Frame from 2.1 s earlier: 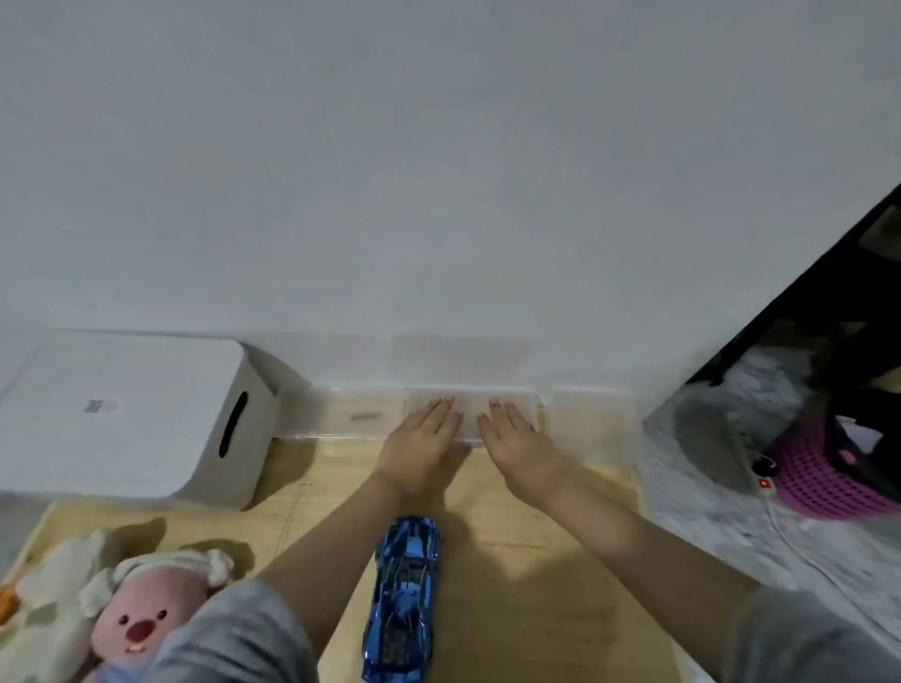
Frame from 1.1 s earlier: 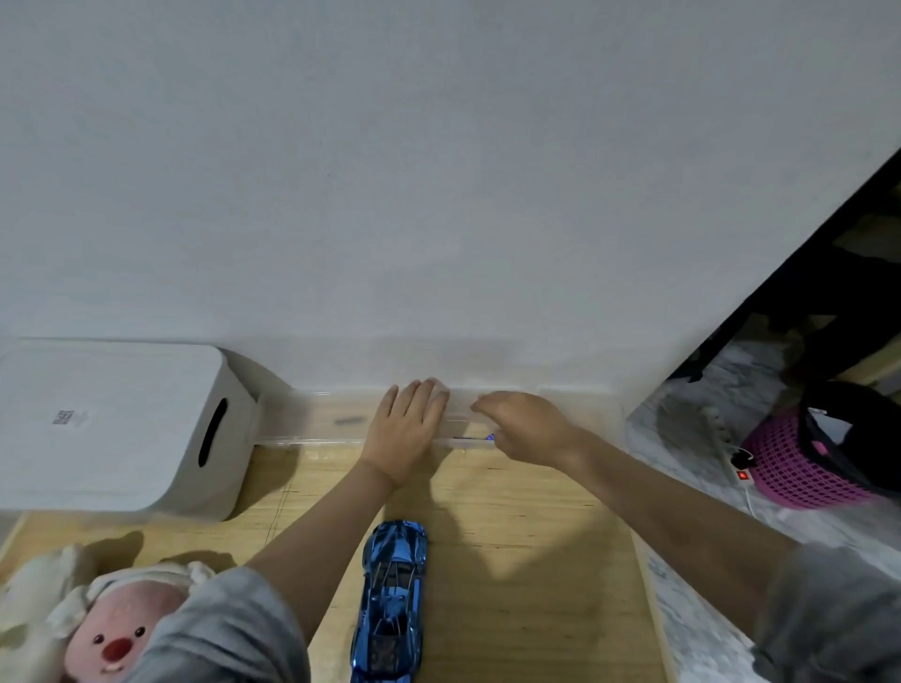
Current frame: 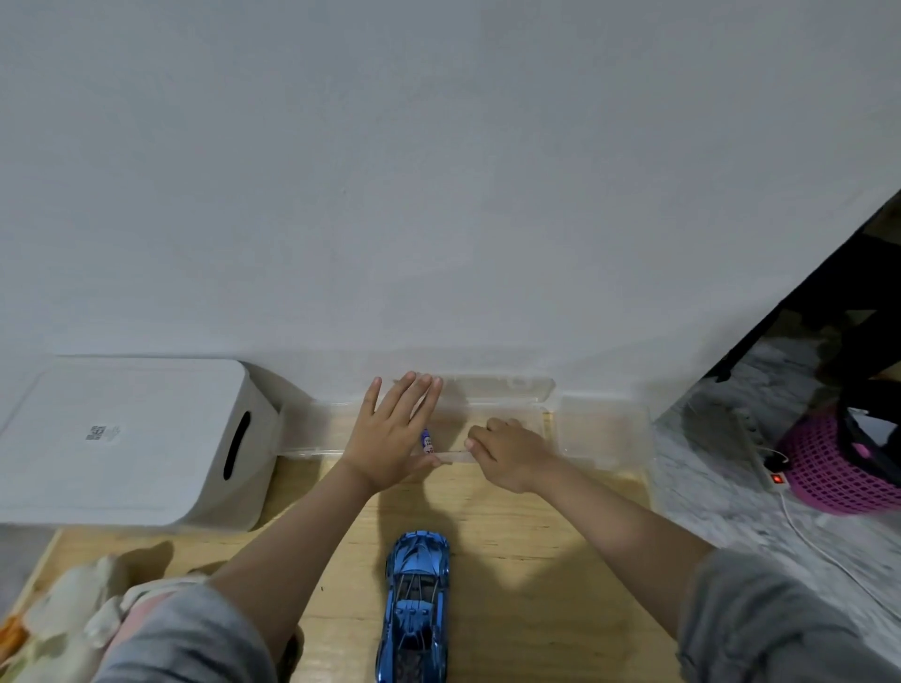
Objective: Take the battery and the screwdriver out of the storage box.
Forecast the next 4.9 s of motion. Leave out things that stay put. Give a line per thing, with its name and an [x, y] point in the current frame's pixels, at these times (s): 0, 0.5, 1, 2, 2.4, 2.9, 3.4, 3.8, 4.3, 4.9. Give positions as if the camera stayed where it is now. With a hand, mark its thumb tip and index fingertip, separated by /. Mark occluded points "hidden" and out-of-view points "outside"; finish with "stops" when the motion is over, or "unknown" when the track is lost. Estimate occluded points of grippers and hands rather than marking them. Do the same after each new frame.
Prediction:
blue and white AA battery: hidden hidden hidden hidden hidden hidden [481, 441] [504, 488] [498, 492] [497, 471]
blue and white AA battery: hidden hidden hidden hidden hidden hidden [499, 471] [512, 503] [509, 501] [506, 488]
left hand: [437, 472]/[428, 384] [437, 468]/[428, 382] [435, 459]/[431, 384] [449, 458]/[431, 382] [446, 460]/[433, 382] [445, 461]/[433, 383] [440, 471]/[432, 386] [434, 470]/[431, 389] [436, 464]/[431, 390] [438, 460]/[431, 389]
right hand: [469, 440]/[475, 449] [454, 439]/[450, 447] [431, 447]/[426, 434] [444, 440]/[450, 452] [443, 438]/[450, 447] [444, 433]/[453, 447] [489, 435]/[484, 447] [514, 493]/[508, 475] [512, 488]/[511, 469] [516, 532]/[487, 485]

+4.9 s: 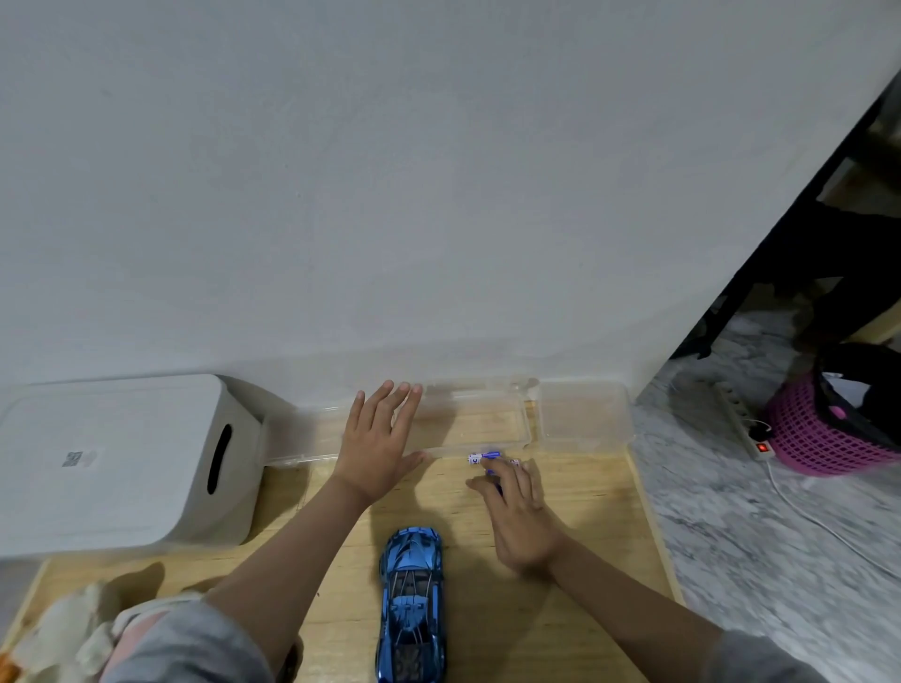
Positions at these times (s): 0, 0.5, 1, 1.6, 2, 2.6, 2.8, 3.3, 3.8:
blue and white AA battery: hidden [497, 483] [512, 524] stops
left hand: [425, 457]/[412, 388] [425, 447]/[414, 419] [404, 487]/[418, 452] [400, 477]/[425, 447] [350, 468]/[358, 417] [297, 461]/[318, 415] [288, 472]/[313, 426] [298, 496]/[317, 455] [288, 444]/[308, 413]
right hand: [507, 521]/[475, 477] [506, 485]/[502, 457] [511, 498]/[478, 445] [517, 467]/[476, 429] [459, 468]/[452, 426] [379, 459]/[343, 415] [377, 455]/[350, 418] [380, 446]/[358, 434] [352, 425]/[343, 406]

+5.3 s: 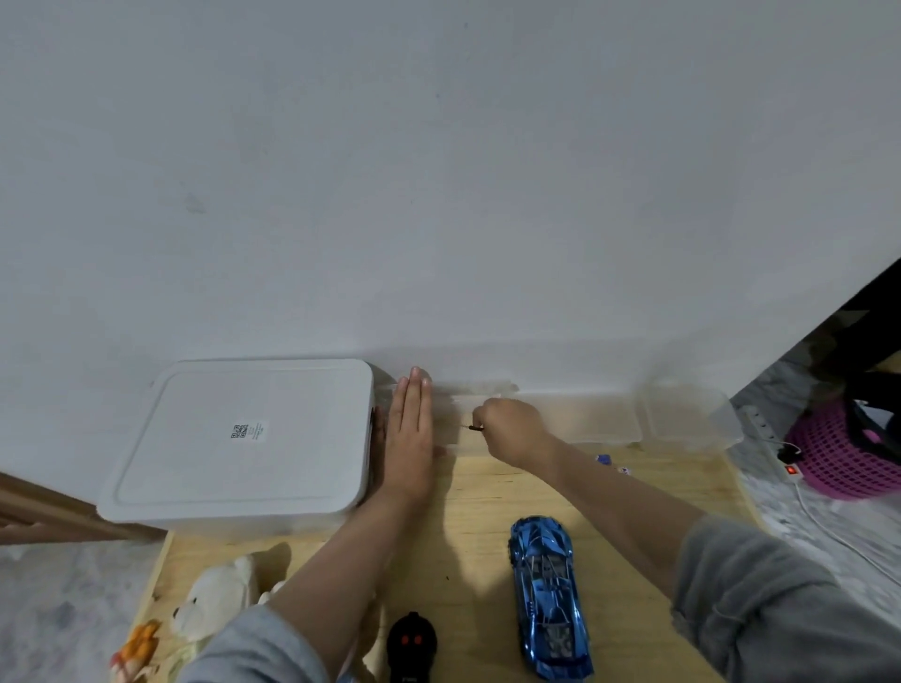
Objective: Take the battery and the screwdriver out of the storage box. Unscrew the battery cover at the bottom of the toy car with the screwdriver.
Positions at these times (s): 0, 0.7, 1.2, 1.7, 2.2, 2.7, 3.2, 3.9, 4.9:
blue toy car: [549, 597] [549, 597] [559, 598] [560, 589] [654, 583] [637, 547] [635, 494] [661, 498] [683, 492]
small black screwdriver: [476, 428] [567, 498] [652, 552] [694, 586] [674, 555] [693, 518] [729, 479] [745, 473] [765, 459]
black battery cover: hidden hidden hidden hidden hidden [651, 551] [645, 494] [668, 495] [691, 488]
left hand: [419, 459]/[419, 381] [445, 458]/[433, 395] [599, 577]/[557, 511] [590, 592]/[583, 520] [667, 570]/[651, 510] [639, 541]/[616, 476] [650, 499]/[618, 466] [683, 514]/[649, 474] [709, 507]/[665, 467]
right hand: [499, 421]/[482, 424] [574, 505]/[554, 491] [652, 549]/[635, 537] [697, 573]/[680, 573] [671, 537]/[651, 551] [693, 491]/[678, 520] [729, 449]/[707, 478] [738, 445]/[723, 461] [766, 448]/[780, 448]

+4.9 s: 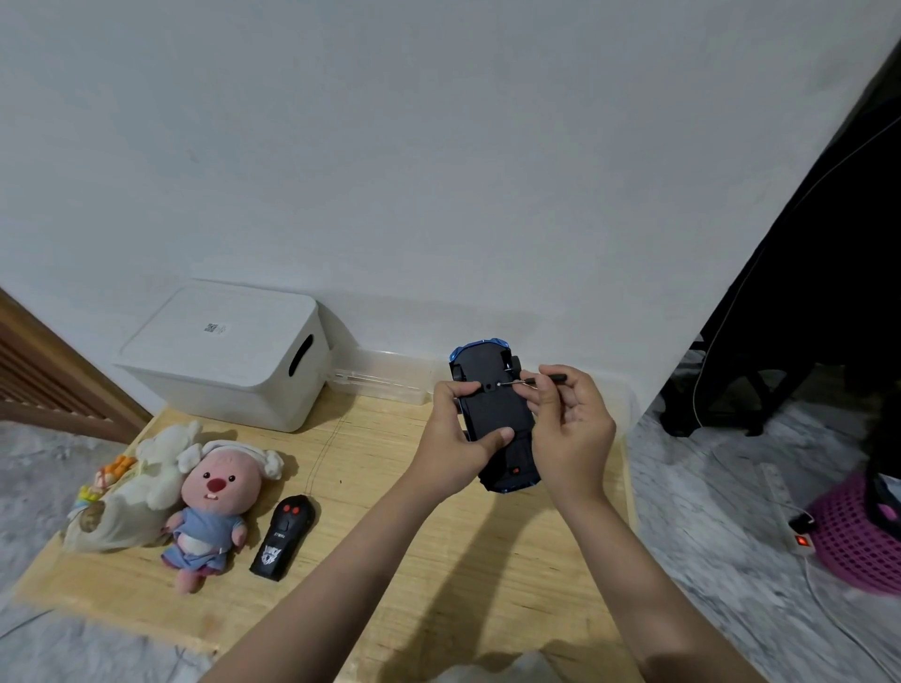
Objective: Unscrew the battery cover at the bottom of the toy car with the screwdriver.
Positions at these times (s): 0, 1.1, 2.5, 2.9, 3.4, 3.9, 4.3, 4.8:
blue toy car: [494, 415] [496, 417] [483, 418] [476, 419] [473, 421] [474, 425] stops
small black screwdriver: [532, 380] [519, 368] [512, 375] [494, 374] [487, 377] stops
black battery cover: [496, 410] [496, 410] [484, 410] [478, 413] [473, 415] [473, 420] stops
left hand: [508, 428]/[476, 388] [510, 426]/[477, 386] [495, 428]/[464, 389] [489, 430]/[455, 393] [485, 433]/[451, 397] [484, 436]/[451, 400] stops
right hand: [544, 378]/[542, 372] [514, 370]/[532, 359] [512, 371]/[525, 361] [506, 377]/[511, 361] [500, 378]/[502, 360] [496, 380]/[500, 365] stops

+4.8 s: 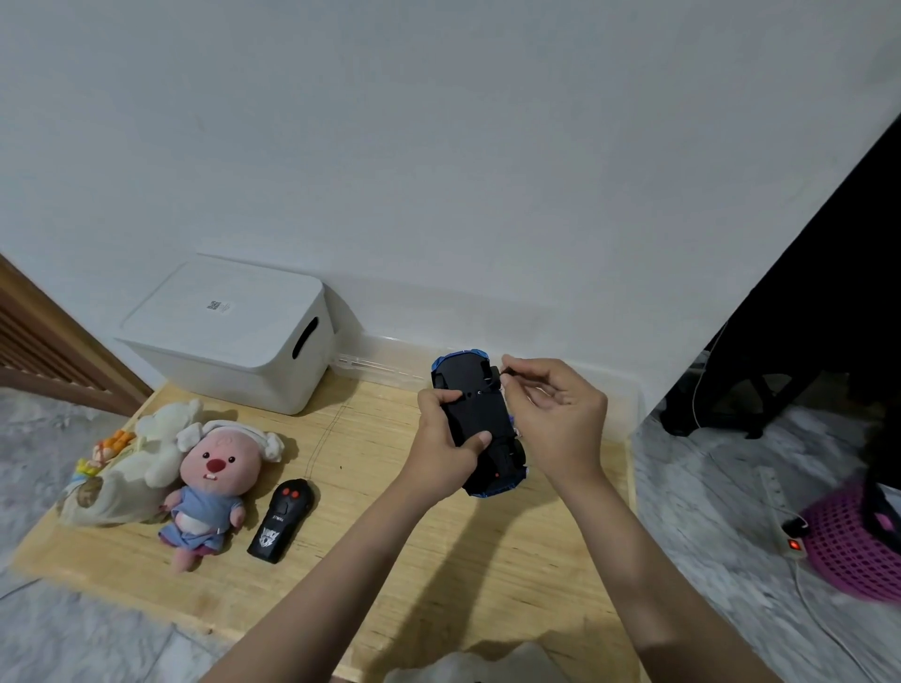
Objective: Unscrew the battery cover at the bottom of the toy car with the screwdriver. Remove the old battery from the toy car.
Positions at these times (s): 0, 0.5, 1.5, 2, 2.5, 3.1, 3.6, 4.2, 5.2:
blue toy car: [479, 423] [475, 428] [463, 459] [449, 514] [453, 529] [457, 520] [455, 520] [429, 528] [430, 541]
small black screwdriver: [498, 376] [490, 387] [555, 452] [545, 541] [539, 533] hidden hidden hidden [529, 566]
black battery cover: [479, 417] [474, 423] [460, 461] [444, 515] [449, 528] [450, 521] [449, 522] [499, 548] [508, 594]
left hand: [485, 433]/[458, 398] [479, 437]/[454, 403] [468, 468]/[444, 430] [454, 522]/[434, 484] [457, 536]/[441, 496] [462, 531]/[445, 490] [457, 531]/[446, 486] [430, 536]/[424, 496] [431, 557]/[427, 492]
right hand: [507, 381]/[510, 363] [497, 382]/[502, 368] [573, 444]/[585, 463] [550, 547]/[550, 547] [534, 531]/[549, 531] [473, 504]/[473, 480] [472, 500]/[475, 495] [520, 529]/[521, 523] [517, 549]/[517, 544]

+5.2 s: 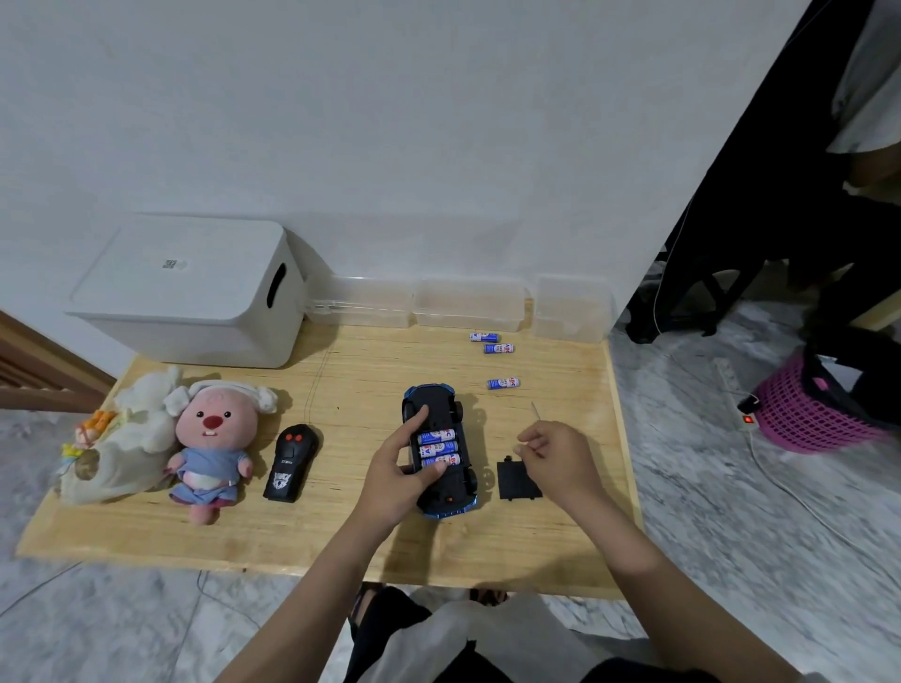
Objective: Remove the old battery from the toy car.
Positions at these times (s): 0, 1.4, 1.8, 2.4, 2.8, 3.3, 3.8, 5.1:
blue toy car: [439, 451] [451, 422] [446, 413] [435, 408] [430, 396] [432, 386] [440, 381] [450, 427]
blue and white AA battery: [436, 437] [453, 410] [449, 403] [458, 383] [470, 386] [486, 390] hidden hidden
blue and white AA battery: [438, 449] [455, 421] [449, 416] [436, 406] [434, 394] [438, 384] [439, 383] [451, 422]
blue and white AA battery: [441, 460] [453, 437] [449, 430] [443, 419] [440, 405] [445, 394] [462, 369] hidden
left hand: [443, 464]/[429, 409] [482, 473]/[444, 389] [479, 465]/[438, 382] [459, 455]/[419, 375] [458, 441]/[413, 363] [465, 428]/[415, 354] [470, 427]/[422, 351] [455, 467]/[440, 385]
right hand: [518, 446]/[518, 442] [445, 414]/[459, 407] [436, 410]/[459, 392] [458, 375]/[471, 370] [462, 391]/[452, 397] [460, 386]/[460, 385] [468, 356]/[476, 359] [472, 445]/[435, 417]

